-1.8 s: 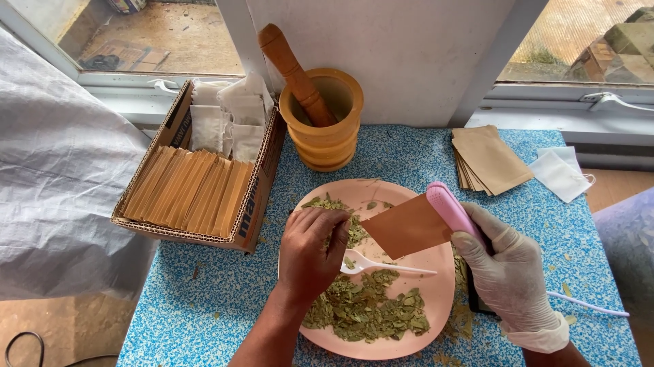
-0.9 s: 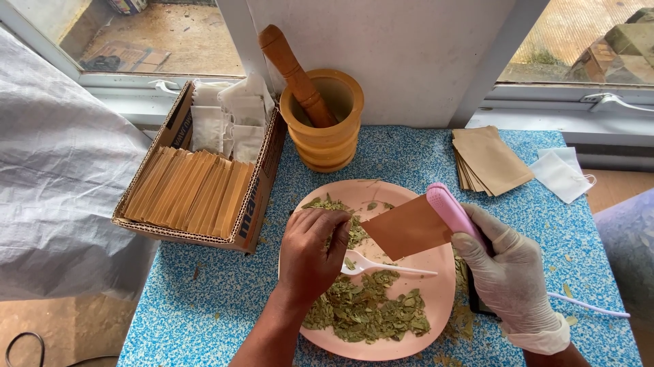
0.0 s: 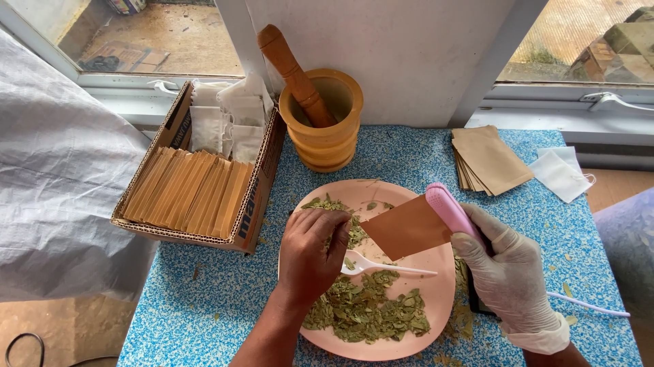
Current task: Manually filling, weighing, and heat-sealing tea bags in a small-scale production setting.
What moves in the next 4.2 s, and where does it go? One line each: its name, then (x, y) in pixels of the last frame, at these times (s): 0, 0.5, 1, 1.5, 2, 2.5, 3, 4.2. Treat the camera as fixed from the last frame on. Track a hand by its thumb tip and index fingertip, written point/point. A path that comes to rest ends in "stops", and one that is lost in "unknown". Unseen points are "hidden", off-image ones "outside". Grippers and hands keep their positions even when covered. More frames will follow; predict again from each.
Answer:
brown paper pouch: (407, 227) (406, 227) (405, 228) (404, 229) (404, 229) (393, 245) (384, 260) (384, 262)
pink flat iron sealer: (462, 223) (461, 223) (461, 223) (459, 224) (459, 224) (440, 236) (424, 249) (423, 249)
left hand: (349, 224)/(349, 218) (349, 224)/(351, 218) (350, 224)/(351, 219) (350, 225)/(351, 219) (351, 225)/(351, 219) (375, 246)/(371, 226) (381, 260)/(381, 240) (382, 258)/(385, 242)
right hand: (454, 238)/(459, 204) (453, 238)/(459, 205) (454, 238)/(459, 205) (453, 238)/(457, 205) (453, 238)/(458, 207) (437, 253)/(441, 219) (424, 265)/(422, 232) (425, 265)/(424, 230)

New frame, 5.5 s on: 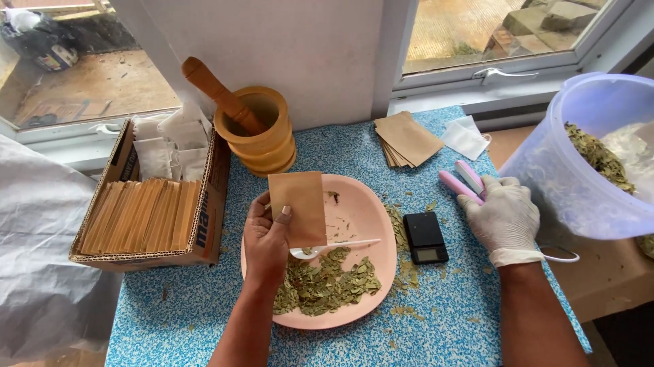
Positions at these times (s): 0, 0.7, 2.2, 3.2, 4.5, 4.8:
brown paper pouch: (297, 209) (292, 202) (195, 198) (149, 198) hidden hidden
pink flat iron sealer: (470, 189) (418, 185) stops
left hand: (286, 208)/(278, 191) (276, 204)/(270, 192) (165, 209)/(155, 195) (130, 221)/(118, 214) (168, 232)/(162, 224) (193, 229)/(155, 211)
right hand: (460, 196)/(481, 183) (323, 225)/(327, 196) (256, 204)/(254, 166) (170, 179)/(139, 139) (186, 187)/(161, 175) (178, 193)/(153, 172)

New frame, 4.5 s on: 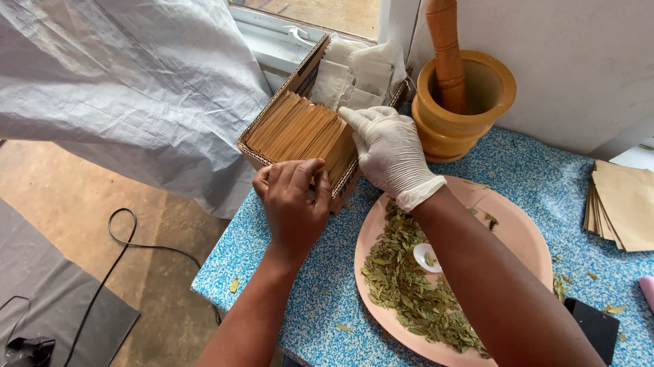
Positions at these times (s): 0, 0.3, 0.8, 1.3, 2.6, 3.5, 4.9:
left hand: (324, 172)/(324, 162) (354, 187)/(326, 148) (375, 165)/(347, 117) (383, 175)/(348, 125) (371, 163)/(335, 123) (337, 59)/(333, 76) (439, 187)/(446, 177)
right hand: (354, 134)/(340, 110) (349, 138)/(340, 107) (393, 199)/(393, 167) (407, 215)/(413, 179) (404, 217)/(408, 180) (395, 221)/(396, 187) (457, 228)/(481, 174)

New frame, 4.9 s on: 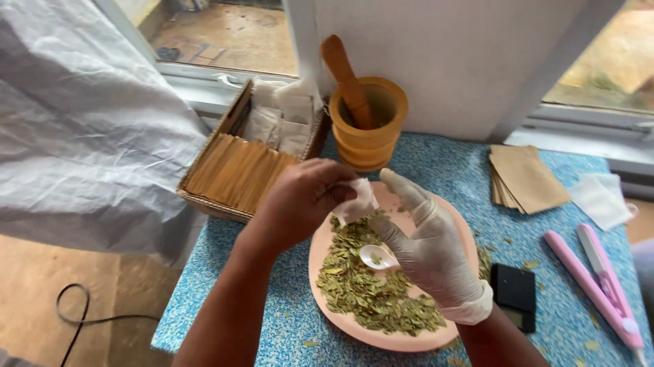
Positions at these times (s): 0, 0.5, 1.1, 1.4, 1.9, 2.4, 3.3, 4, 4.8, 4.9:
white empty tea bag: (355, 202) (391, 228) (394, 226) (396, 230) (404, 237) (405, 239) (443, 275) (437, 294) (438, 275) (432, 270)
left hand: (350, 190)/(355, 181) (391, 238)/(382, 198) (397, 243)/(398, 223) (399, 242)/(397, 233) (406, 252)/(407, 236) (406, 254)/(405, 242) (428, 290)/(436, 266) (441, 297)/(445, 262) (424, 277)/(432, 265) (418, 271)/(424, 257)
right hand: (370, 221)/(382, 172) (394, 247)/(403, 215) (434, 247)/(442, 215) (542, 295)/(554, 274) (545, 338)/(537, 320) (555, 337)/(552, 314) (468, 297)/(470, 271) (447, 306)/(462, 260) (442, 291)/(450, 263) (445, 291)/(451, 266)

